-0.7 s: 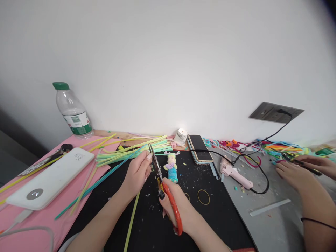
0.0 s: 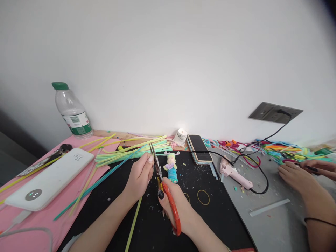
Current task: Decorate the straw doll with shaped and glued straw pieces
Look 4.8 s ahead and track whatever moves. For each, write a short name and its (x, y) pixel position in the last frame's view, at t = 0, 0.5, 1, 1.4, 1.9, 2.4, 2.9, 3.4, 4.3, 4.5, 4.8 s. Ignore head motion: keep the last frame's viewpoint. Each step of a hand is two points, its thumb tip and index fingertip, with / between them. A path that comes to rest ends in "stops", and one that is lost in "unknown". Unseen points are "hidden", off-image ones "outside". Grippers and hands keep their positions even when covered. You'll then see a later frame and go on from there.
red and yellow handled scissors: (163, 184) (163, 184) (164, 184) (163, 181) (162, 178) (161, 180) (174, 178) (189, 173) stops
yellow-green pipe cleaner: (136, 213) (136, 213) (134, 213) (126, 212) (128, 210) (129, 211) (108, 210) hidden hidden hidden hidden
left hand: (152, 158)/(150, 169) (153, 158)/(150, 171) (154, 158)/(150, 170) (153, 159)/(149, 167) (152, 162)/(148, 166) (152, 163)/(148, 167) (138, 161)/(135, 166) (139, 154)/(139, 156) (144, 153)/(145, 152) stops
right hand: (154, 194)/(163, 198) (155, 192)/(165, 196) (157, 185)/(169, 196) (157, 179)/(165, 194) (156, 173)/(165, 195) (155, 176)/(165, 193) (172, 176)/(178, 198) (189, 174)/(197, 180) (206, 140)/(204, 141) (208, 138)/(206, 140) (205, 140)/(204, 141)

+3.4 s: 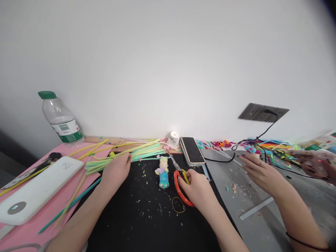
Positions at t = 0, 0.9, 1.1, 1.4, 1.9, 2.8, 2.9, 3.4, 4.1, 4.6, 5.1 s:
pastel doll with blue skirt: (163, 172) (163, 172) (163, 172) (163, 172) (163, 172) (165, 172) (164, 171) (164, 166) (159, 157) (158, 155) (160, 157)
thin wooden stick: hidden hidden hidden hidden (199, 139) (176, 158) (178, 157) (178, 157) (182, 158) (180, 157) (180, 156)
left hand: (130, 159)/(130, 161) (135, 158)/(137, 156) (135, 157)/(137, 156) (135, 157)/(137, 156) (134, 157)/(136, 156) (162, 167)/(159, 159) (168, 174)/(161, 157) (165, 174)/(160, 156) (158, 161)/(157, 156) (150, 159)/(152, 156) (160, 163)/(154, 149)
right hand: (180, 177)/(187, 183) (199, 142)/(197, 142) (201, 140)/(199, 141) (198, 142)/(198, 143) (201, 140)/(197, 142) (175, 159)/(175, 160) (179, 160)/(177, 158) (178, 160)/(178, 155) (183, 155)/(184, 160) (180, 156)/(180, 161) (180, 157)/(180, 161)

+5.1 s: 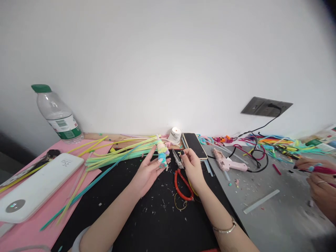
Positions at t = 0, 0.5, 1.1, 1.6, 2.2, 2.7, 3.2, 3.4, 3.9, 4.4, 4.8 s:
pastel doll with blue skirt: (162, 153) (170, 155) (174, 160) stops
left hand: (163, 159)/(156, 145) (172, 168)/(163, 146) (175, 174)/(170, 151) (175, 173)/(170, 151) (174, 172)/(167, 150) unknown

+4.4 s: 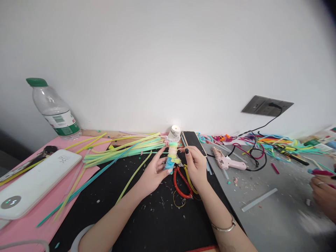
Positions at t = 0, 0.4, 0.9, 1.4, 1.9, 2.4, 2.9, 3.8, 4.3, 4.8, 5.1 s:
pastel doll with blue skirt: (172, 155) (172, 156) (171, 155) (171, 155) (164, 157) (161, 158) (158, 156) stops
thin wooden stick: (185, 149) (185, 149) (185, 149) (184, 149) (186, 150) (179, 153) (174, 154) (174, 158) hidden hidden hidden
left hand: (173, 168)/(166, 148) (173, 170)/(166, 148) (173, 167)/(165, 147) (174, 168)/(165, 147) (160, 165)/(166, 152) (153, 155)/(166, 153) (151, 149)/(163, 151) (152, 149)/(161, 149) (155, 151)/(161, 149) (163, 160)/(164, 154) (165, 162)/(164, 153)
right hand: (187, 151)/(179, 151) (186, 152)/(178, 151) (186, 151)/(179, 150) (184, 152)/(176, 152) (187, 150)/(188, 156) (181, 154)/(175, 158) (178, 157)/(172, 158) (174, 158)/(178, 164) (215, 143)/(218, 136) (214, 145)/(216, 138) (184, 152)/(180, 151)

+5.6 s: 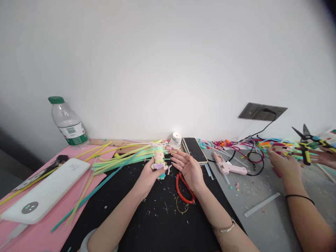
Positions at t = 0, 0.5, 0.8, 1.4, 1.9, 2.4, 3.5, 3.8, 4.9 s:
pastel doll with blue skirt: (159, 162) (155, 162) (154, 163) (148, 160) (149, 160) (154, 164) (154, 164) (155, 164) (147, 160)
left hand: (168, 166)/(165, 156) (167, 165)/(161, 157) (167, 164)/(160, 157) (161, 161)/(155, 157) (163, 161)/(157, 155) (164, 166)/(158, 160) (167, 167)/(160, 160) (168, 169)/(162, 164) (160, 159)/(153, 158)
right hand: (189, 153)/(179, 152) (186, 155)/(172, 152) (183, 157)/(168, 156) (185, 155)/(171, 155) (187, 154)/(172, 152) (182, 157)/(168, 157) (182, 157)/(172, 154) (168, 167)/(169, 168) (175, 162)/(172, 165)

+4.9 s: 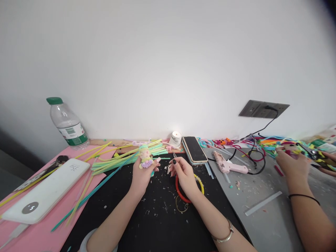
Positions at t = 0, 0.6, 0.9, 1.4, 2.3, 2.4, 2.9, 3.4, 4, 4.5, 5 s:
pastel doll with blue skirt: (146, 160) (139, 157) (135, 156) (159, 164) (155, 165) (155, 165) (153, 166) (153, 165) (154, 161) (157, 160) (159, 161)
left hand: (159, 159)/(152, 158) (152, 156)/(145, 157) (149, 155)/(143, 154) (171, 175)/(165, 163) (151, 156)/(161, 158) (152, 156)/(161, 158) (151, 156)/(160, 159) (151, 157)/(160, 158) (162, 162)/(160, 156) (164, 166)/(162, 155) (166, 167)/(165, 156)
right hand: (174, 161)/(172, 164) (190, 155)/(188, 150) (190, 156)/(188, 151) (177, 161)/(175, 158) (181, 158)/(177, 157) (182, 158)/(177, 157) (181, 158)/(178, 157) (181, 158)/(177, 157) (175, 161)/(173, 172) (175, 161)/(173, 168) (175, 163)/(172, 160)

